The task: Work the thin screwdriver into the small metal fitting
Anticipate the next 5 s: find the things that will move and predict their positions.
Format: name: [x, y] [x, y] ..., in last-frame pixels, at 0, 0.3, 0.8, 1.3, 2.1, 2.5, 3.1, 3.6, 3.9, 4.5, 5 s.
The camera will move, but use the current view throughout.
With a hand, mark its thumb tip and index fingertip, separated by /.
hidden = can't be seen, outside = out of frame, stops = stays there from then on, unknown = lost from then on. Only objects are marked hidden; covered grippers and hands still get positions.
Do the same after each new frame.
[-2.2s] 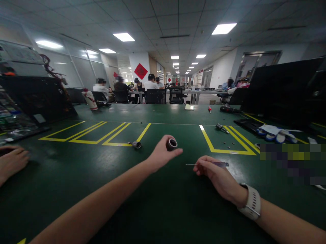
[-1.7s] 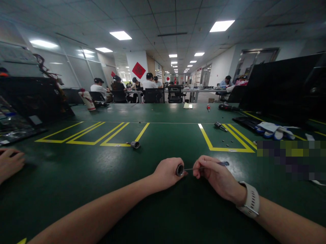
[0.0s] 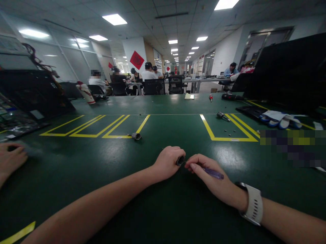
thin purple-handled screwdriver: [205, 170] [205, 161] [205, 163] [204, 165] [199, 145] [198, 146] [198, 147] [197, 147] [196, 149] [199, 151] [195, 149]
small cylindrical metal fitting: [180, 161] [179, 160] [180, 162] [180, 162] [178, 149] [177, 148] [176, 146] [175, 145] stops
left hand: [181, 161]/[182, 162] [184, 161]/[182, 163] [182, 162]/[183, 163] [182, 161]/[182, 163] [180, 149]/[181, 150] [180, 149]/[180, 150] [178, 148]/[179, 148] [178, 147]/[178, 148] [177, 145]/[177, 146] [180, 146]/[178, 146] [180, 147]/[178, 145]
right hand: [191, 164]/[188, 169] [194, 158]/[190, 161] [192, 161]/[188, 165] [191, 162]/[187, 165] [188, 143]/[187, 146] [187, 146]/[186, 148] [187, 147]/[185, 149] [188, 146]/[186, 148] [189, 146]/[187, 150] [189, 147]/[189, 154] [189, 150]/[183, 147]

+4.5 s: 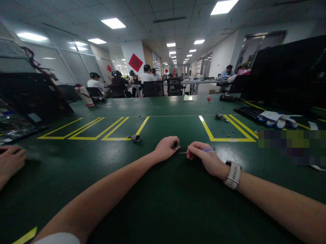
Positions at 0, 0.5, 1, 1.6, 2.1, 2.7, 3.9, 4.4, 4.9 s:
thin purple-handled screwdriver: [198, 151] [194, 150] [193, 151] [191, 147] [191, 149] [191, 148] [193, 148] [196, 149] [198, 152]
right hand: [188, 147]/[188, 154] [187, 151]/[181, 148] [188, 151]/[180, 150] [190, 147]/[182, 146] [188, 148]/[182, 146] [189, 147]/[183, 147] [193, 146]/[186, 147] [193, 146]/[189, 152] [195, 147]/[192, 154]

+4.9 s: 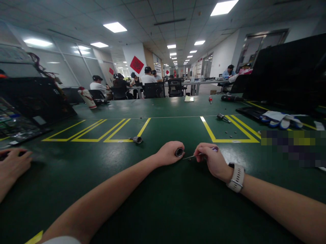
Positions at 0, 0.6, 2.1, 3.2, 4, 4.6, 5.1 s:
thin purple-handled screwdriver: [201, 154] [198, 149] [195, 149] [199, 151] [191, 148] [171, 145] hidden
small cylindrical metal fitting: [137, 140] [137, 140] [137, 140] [137, 140] [137, 140] [142, 136] [156, 148]
left hand: [184, 154]/[183, 154] [184, 152]/[180, 145] [181, 148]/[178, 149] [183, 150]/[178, 150] [182, 151]/[183, 153] [148, 139]/[147, 136] [146, 138]/[143, 141]
right hand: [197, 149]/[195, 156] [193, 149]/[191, 151] [193, 147]/[191, 150] [195, 148]/[196, 153] [184, 148]/[183, 150] [172, 155]/[170, 154] [205, 134]/[203, 135]

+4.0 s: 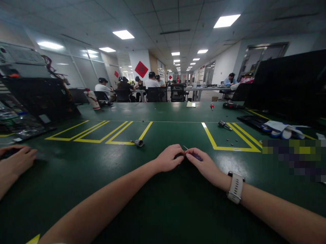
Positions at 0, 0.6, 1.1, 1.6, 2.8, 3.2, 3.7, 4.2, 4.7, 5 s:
thin purple-handled screwdriver: [193, 154] [173, 150] hidden hidden [207, 163] [208, 163] [208, 165] [208, 158] [200, 167] [199, 170]
small cylindrical metal fitting: [180, 155] hidden hidden hidden [201, 126] stops
small cylindrical metal fitting: [139, 143] [145, 139] [158, 152] [177, 171] [183, 164] [184, 151] [184, 156] [182, 154] [182, 156] [180, 157]
left hand: [184, 157]/[185, 159] [151, 142]/[149, 140] [148, 141]/[145, 145] [193, 171]/[190, 176] [181, 173]/[188, 163] [186, 159]/[186, 148] [187, 163]/[186, 152] [185, 162]/[186, 148] [184, 158]/[186, 149] [182, 157]/[185, 149]
right hand: [187, 154]/[185, 156] [174, 160]/[171, 159] [207, 140]/[205, 142] [208, 141]/[205, 140] [199, 145]/[212, 160] [198, 148]/[212, 164] [194, 154]/[207, 171] [203, 148]/[207, 164] [191, 164]/[195, 173] [189, 167]/[193, 175]

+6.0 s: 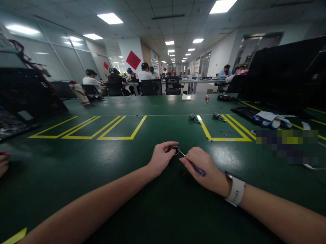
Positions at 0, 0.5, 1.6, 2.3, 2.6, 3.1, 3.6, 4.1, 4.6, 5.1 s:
thin purple-handled screwdriver: [192, 163] [198, 154] [199, 161] [198, 152] [196, 154] [195, 160] [193, 162] [193, 162] [193, 161] [198, 156]
small cylindrical metal fitting: [174, 150] [173, 150] [175, 143] [176, 145] [176, 147] [177, 149] [176, 150] [176, 149] [176, 150] [172, 142]
left hand: [177, 150]/[179, 142] [176, 149]/[179, 143] [177, 151]/[175, 139] [177, 148]/[177, 138] [178, 148]/[180, 139] [177, 148]/[182, 141] [177, 147]/[182, 142] [176, 147]/[181, 141] [177, 148]/[182, 143] [178, 148]/[172, 139]
right hand: [182, 161]/[185, 168] [190, 147]/[187, 157] [183, 158]/[198, 170] [189, 148]/[186, 151] [187, 152]/[184, 153] [185, 157]/[183, 157] [184, 158]/[181, 158] [185, 158]/[182, 160] [185, 159]/[181, 160] [189, 145]/[193, 161]

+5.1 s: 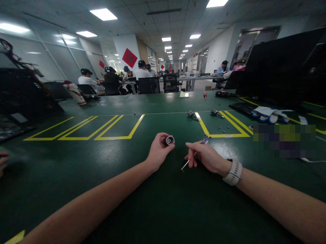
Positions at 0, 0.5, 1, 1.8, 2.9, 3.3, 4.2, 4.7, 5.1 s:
thin purple-handled screwdriver: [196, 153] [196, 155] [199, 151] [193, 159] [195, 154] [196, 153] [202, 159] [199, 160] [198, 162]
small cylindrical metal fitting: [170, 140] [173, 142] [177, 146] [174, 142] [181, 155] [177, 148] [174, 145] [177, 149] [175, 152]
left hand: [176, 146]/[170, 137] [177, 149]/[176, 137] [180, 152]/[180, 141] [175, 143]/[175, 138] [184, 158]/[182, 149] [178, 149]/[177, 142] [176, 149]/[175, 140] [179, 150]/[181, 145] [175, 150]/[181, 145]
right hand: [186, 143]/[190, 159] [182, 148]/[189, 164] [190, 139]/[194, 158] [179, 152]/[183, 167] [183, 148]/[188, 160] [185, 145]/[189, 159] [193, 152]/[186, 158] [188, 153]/[181, 158] [187, 155]/[182, 160]

